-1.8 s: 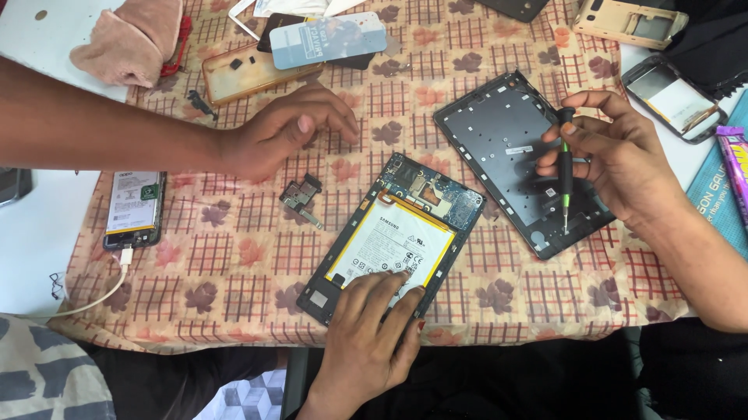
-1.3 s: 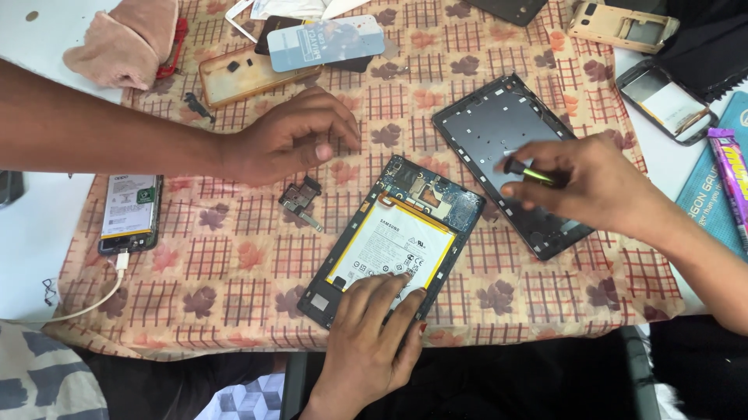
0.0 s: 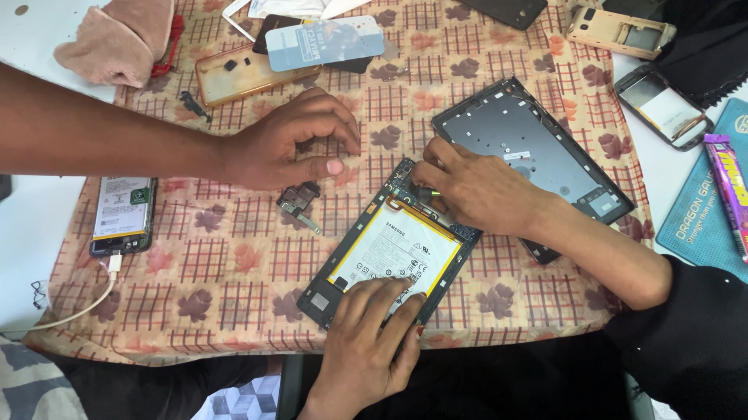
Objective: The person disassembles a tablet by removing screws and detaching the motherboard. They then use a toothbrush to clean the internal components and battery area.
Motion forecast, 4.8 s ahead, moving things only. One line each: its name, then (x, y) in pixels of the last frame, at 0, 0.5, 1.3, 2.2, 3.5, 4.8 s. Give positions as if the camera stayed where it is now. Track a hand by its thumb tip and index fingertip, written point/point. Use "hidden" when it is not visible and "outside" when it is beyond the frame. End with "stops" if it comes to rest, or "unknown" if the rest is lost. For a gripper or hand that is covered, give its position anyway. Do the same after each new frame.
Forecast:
black and green screwdriver: (434, 194) (435, 192) (470, 190) (452, 193) stops
opened tablet with white battery: (392, 251) (392, 251) (395, 256) (395, 268) stops
left hand: (415, 331)/(415, 297) (415, 331)/(416, 298) (416, 331)/(417, 294) (384, 215)/(397, 196) (393, 200)/(406, 181) (411, 200)/(413, 198)
right hand: (437, 203)/(420, 178) (442, 205)/(422, 179) (460, 203)/(444, 201) (438, 220)/(441, 201) (440, 218)/(431, 192) (440, 220)/(441, 205)

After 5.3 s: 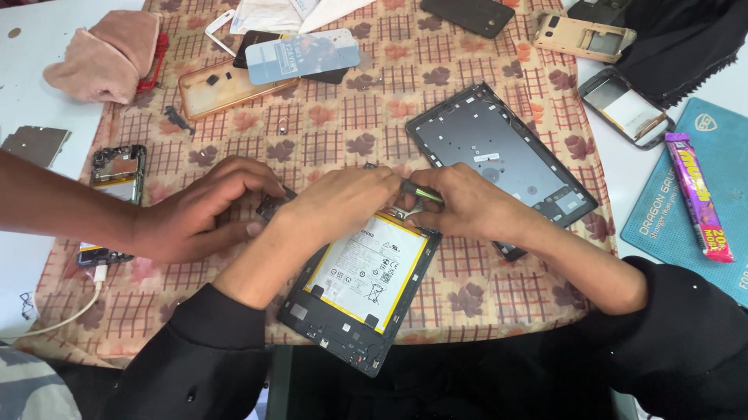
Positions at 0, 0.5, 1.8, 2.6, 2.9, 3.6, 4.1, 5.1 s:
black and green screwdriver: (425, 194) (425, 195) (423, 193) (428, 188) (426, 191) (413, 194) (411, 193) (405, 192)
left hand: (376, 197)/(393, 186) (385, 218)/(381, 206) (377, 209)/(404, 203) (388, 209)/(391, 197) (371, 226)/(376, 217) (377, 224)/(379, 207) (374, 224)/(376, 212) (374, 224)/(374, 218)
right hand: (409, 224)/(407, 200) (410, 225)/(412, 208) (411, 225)/(419, 206) (407, 224)/(407, 195) (410, 224)/(397, 192) (406, 201)/(378, 180) (398, 201)/(383, 182) (404, 204)/(385, 188)

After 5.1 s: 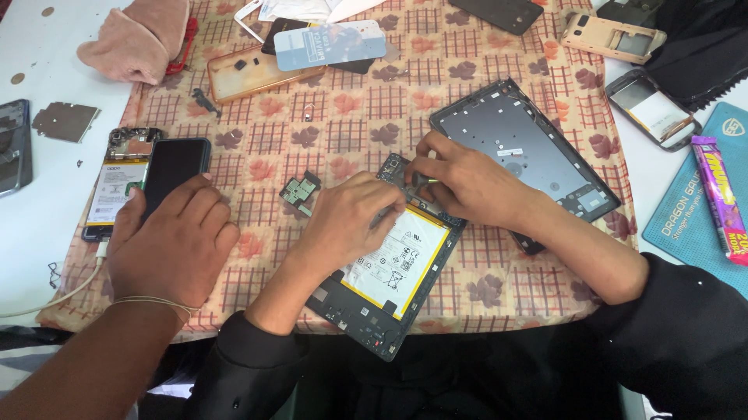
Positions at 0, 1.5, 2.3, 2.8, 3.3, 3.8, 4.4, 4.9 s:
black and green screwdriver: (430, 181) hidden (513, 120) (519, 161) (516, 156) (487, 128) (465, 147) (453, 162)
blue tablet motherboard: (418, 191) (427, 182) (506, 147) (546, 168) (535, 170) (475, 174) (442, 190) (434, 194)
left hand: (398, 211)/(399, 205) (412, 226)/(405, 220) (396, 195)/(404, 182) (386, 191)/(393, 177) (379, 187)/(387, 171) (369, 200)/(391, 173) (388, 206)/(400, 188) (402, 220)/(404, 202)
right hand: (428, 193)/(410, 177) (438, 167)/(419, 153) (494, 120)/(493, 127) (539, 143)/(540, 159) (522, 152)/(523, 157) (476, 137)/(462, 142) (446, 171)/(432, 151) (434, 182)/(426, 161)

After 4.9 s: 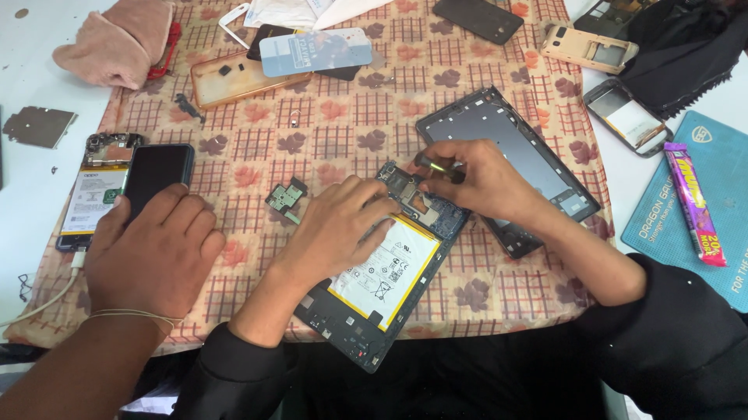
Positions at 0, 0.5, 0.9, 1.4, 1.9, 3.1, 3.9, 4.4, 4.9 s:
black and green screwdriver: (441, 169) (436, 179) (438, 175) (511, 119) (562, 91) (530, 109) (684, 85) (662, 100) (660, 105)
blue tablet motherboard: (422, 201) (418, 203) (419, 201) (468, 128) (522, 79) (479, 149) (477, 150) (479, 151) (438, 117)
left hand: (390, 226)/(393, 209) (388, 227)/(393, 205) (387, 227)/(393, 203) (385, 220)/(389, 202) (369, 197)/(374, 179) (349, 167)/(302, 103) (485, 193)/(483, 91) (493, 184)/(487, 102) (486, 106)/(484, 80)
right hand: (422, 188)/(414, 168) (423, 199)/(407, 176) (424, 197)/(406, 169) (487, 120)/(483, 76) (544, 72)/(551, 26) (503, 98)/(516, 60) (648, 105)/(661, 94) (648, 124)/(672, 99) (648, 131)/(668, 108)

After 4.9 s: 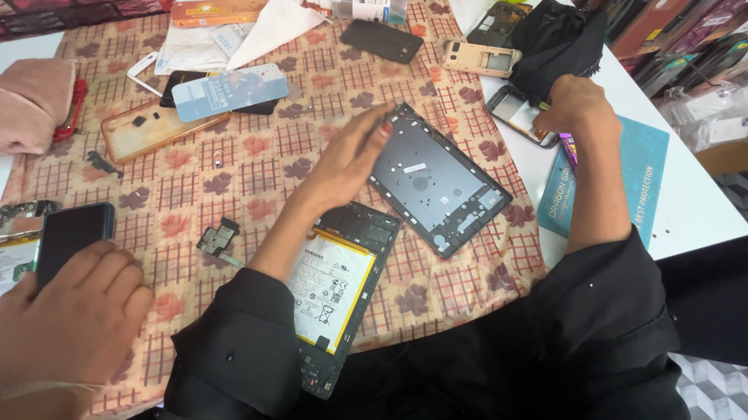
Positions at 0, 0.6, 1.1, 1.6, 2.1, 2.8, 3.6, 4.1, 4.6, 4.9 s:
black and green screwdriver: (547, 107) (563, 98) (549, 106) (554, 111) (552, 110) (434, 142) (453, 111) (450, 113) stops
blue tablet motherboard: (350, 142) (287, 106) (270, 129) (269, 140) (269, 143) (261, 147) (295, 167) (257, 178) stops
left hand: (387, 128)/(386, 104) (299, 103)/(286, 86) (300, 136)/(271, 116) (299, 144)/(271, 127) (301, 153)/(274, 136) (302, 166)/(276, 142) (306, 152)/(290, 137) (287, 115)/(273, 119) unknown
right hand: (541, 130)/(554, 109) (548, 114)/(560, 114) (542, 127)/(557, 106) (553, 129)/(560, 120) (549, 138)/(560, 111) (432, 165)/(427, 146) (450, 122)/(456, 99) (450, 122)/(449, 101) (444, 122)/(447, 103) (443, 124)/(445, 105)

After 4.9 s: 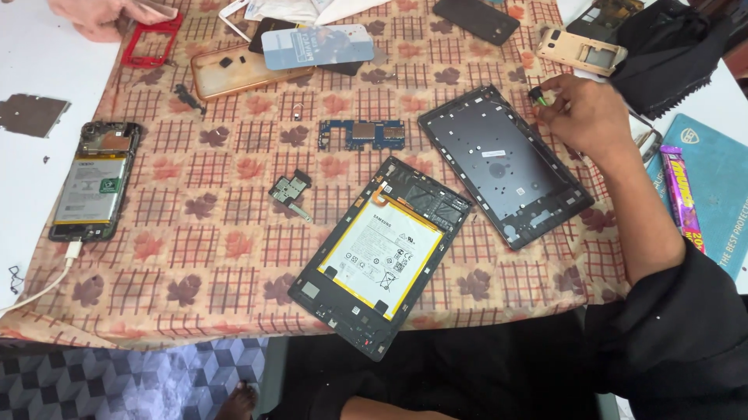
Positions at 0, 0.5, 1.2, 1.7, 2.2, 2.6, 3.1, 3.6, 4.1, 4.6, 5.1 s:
black and green screwdriver: (546, 103) (546, 101) (550, 103) (550, 106) (549, 108) (552, 107) (559, 122) stops
opened tablet with white battery: (382, 255) (382, 255) (382, 255) (382, 255) (382, 255) (382, 255) (382, 255) (389, 252) (340, 262) stops
yellow-orange toothbrush: hidden hidden hidden (224, 210) (224, 210) (258, 225) (436, 265) (461, 223) (453, 241) (462, 263) (449, 250)
left hand: (280, 391)/(281, 381) (272, 392)/(272, 385) (431, 405)/(425, 392) (403, 344)/(382, 306) (316, 297)/(297, 252) (259, 270)/(256, 260) (424, 364)/(424, 369) (402, 333)/(410, 278) (378, 324)/(377, 282) (398, 317)/(391, 262) (396, 302)/(382, 256)
right hand: (540, 113)/(546, 93) (539, 111)/(549, 92) (539, 115)/(552, 91) (543, 115)/(554, 90) (540, 119)/(552, 94) (545, 112)/(560, 81) (449, 387)/(435, 326) (490, 256)/(490, 228) (484, 264)/(481, 241) (505, 289)/(490, 261) (469, 287)/(465, 254)

